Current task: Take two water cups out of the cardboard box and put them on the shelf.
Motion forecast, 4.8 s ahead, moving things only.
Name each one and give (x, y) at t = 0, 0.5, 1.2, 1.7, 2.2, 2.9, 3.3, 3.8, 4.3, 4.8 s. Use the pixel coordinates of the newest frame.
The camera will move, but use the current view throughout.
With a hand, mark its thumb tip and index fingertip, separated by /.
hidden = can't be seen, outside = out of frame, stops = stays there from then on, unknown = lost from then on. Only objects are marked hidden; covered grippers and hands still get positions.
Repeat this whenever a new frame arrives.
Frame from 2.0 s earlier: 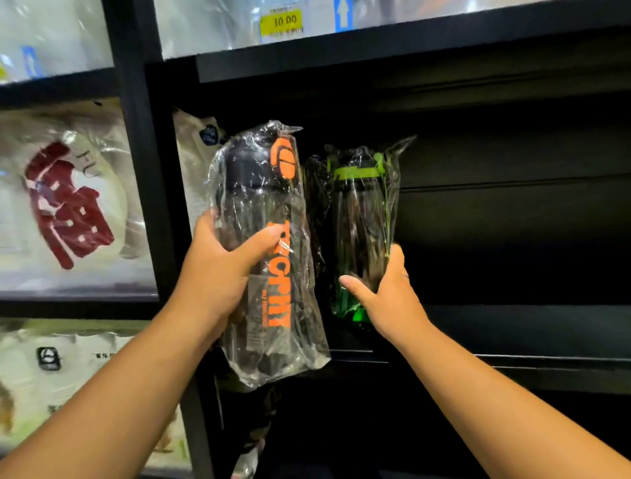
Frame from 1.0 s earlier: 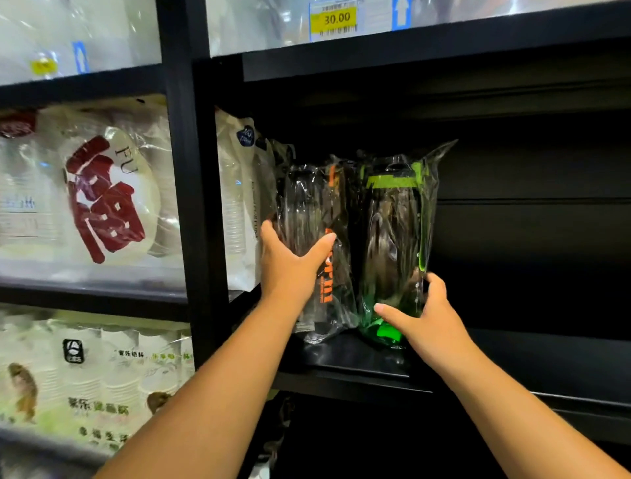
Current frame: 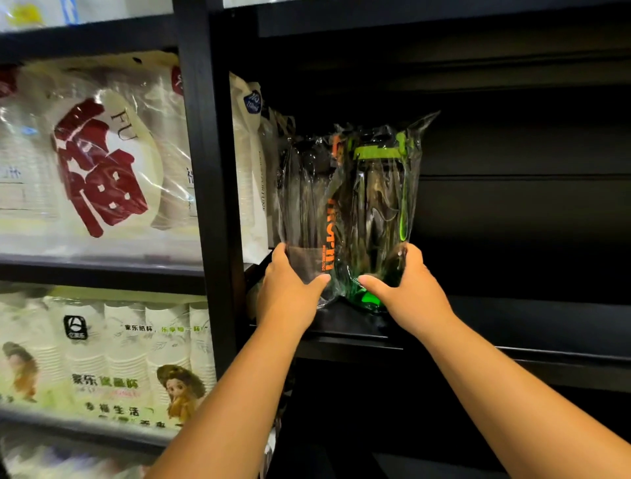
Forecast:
gray bottle with orange TROPHY lettering: (310, 217) (313, 242) stops
green-bottomed bottle with lime band: (379, 219) (387, 235) stops
black Hi POWER bottle: hidden hidden outside outside outside outside outside outside outside (313, 285)
clear bottle with beige lid and band: hidden hidden outside outside outside outside outside outside outside (462, 300)
left hand: (328, 269)/(280, 235) (339, 414)/(319, 362) outside outside outside outside outside outside outside (351, 305)/(294, 205)
right hand: (359, 276)/(395, 244) (366, 425)/(393, 367) outside outside outside outside outside outside outside (369, 406)/(503, 253)

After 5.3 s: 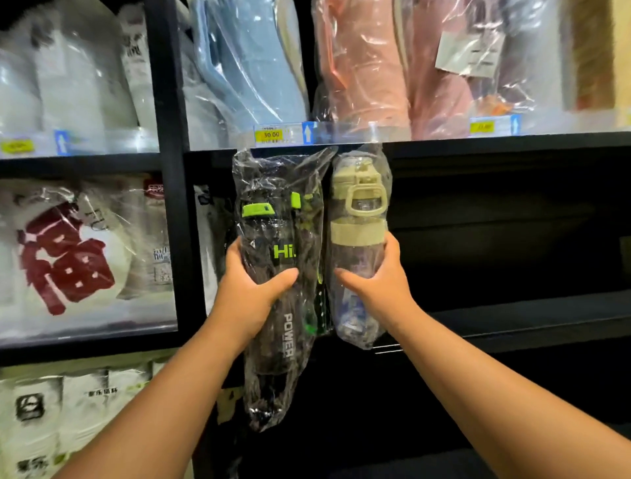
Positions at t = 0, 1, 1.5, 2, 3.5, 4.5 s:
black Hi POWER bottle: (273, 277) (288, 283) (383, 271) (425, 261) (384, 270) (397, 339)
clear bottle with beige lid and band: (357, 245) (346, 265) (354, 263) (363, 259) stops
left hand: (298, 266)/(246, 233) (321, 269)/(273, 245) (408, 269)/(378, 243) (407, 248)/(397, 240) (364, 334)/(366, 332) outside
right hand: (335, 270)/(373, 226) (338, 278)/(365, 259) (398, 296)/(391, 258) (417, 271)/(432, 245) (378, 291)/(403, 268) outside

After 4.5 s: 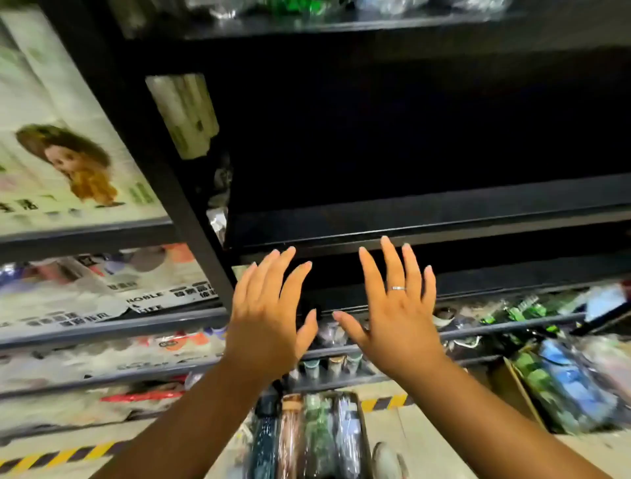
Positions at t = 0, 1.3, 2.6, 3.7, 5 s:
orange CHEER bottle: (290, 437) (291, 436) (296, 432) outside outside
small clear bottle with light blue band and strap: (348, 435) (348, 435) (343, 436) outside outside
left hand: (314, 310)/(304, 266) (305, 458)/(274, 446) (310, 455)/(291, 441) (555, 304)/(472, 198) outside
right hand: (336, 308)/(364, 254) (326, 469)/(338, 436) (333, 435)/(348, 434) outside/(630, 218) outside

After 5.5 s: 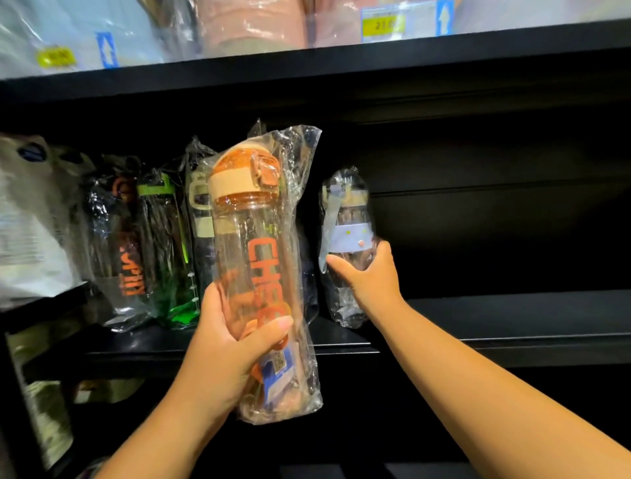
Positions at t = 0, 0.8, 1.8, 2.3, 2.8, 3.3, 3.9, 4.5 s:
orange CHEER bottle: (260, 281) (322, 278) (438, 219) (409, 237) (399, 233) (399, 249) stops
small clear bottle with light blue band and strap: (348, 247) hidden (334, 250) stops
left hand: (284, 324)/(259, 275) (360, 336)/(314, 265) (402, 323)/(395, 311) (382, 338)/(377, 338) (379, 337)/(376, 338) (384, 350)/(373, 340) outside outside
right hand: (329, 257)/(359, 248) (412, 260)/(397, 227) (436, 207)/(465, 174) (395, 270)/(428, 225) (393, 286)/(412, 257) (412, 315)/(448, 263) outside outside

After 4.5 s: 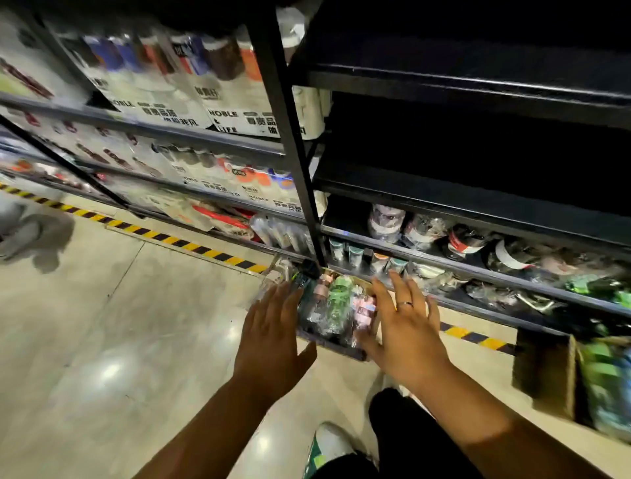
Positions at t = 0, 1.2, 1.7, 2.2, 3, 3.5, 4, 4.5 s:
dark teal bottle: (304, 281) (302, 290) (295, 301) (310, 286) outside hidden hidden hidden
light green bottle with carry handle: (337, 304) (337, 304) (340, 301) (352, 299) outside hidden hidden hidden
left hand: (314, 345)/(295, 292) (308, 310)/(292, 291) (297, 322)/(289, 303) (310, 313)/(307, 293) outside/(618, 266) unknown
right hand: (356, 325)/(375, 273) (322, 319)/(343, 309) (327, 310)/(349, 307) (331, 310)/(350, 306) outside unknown

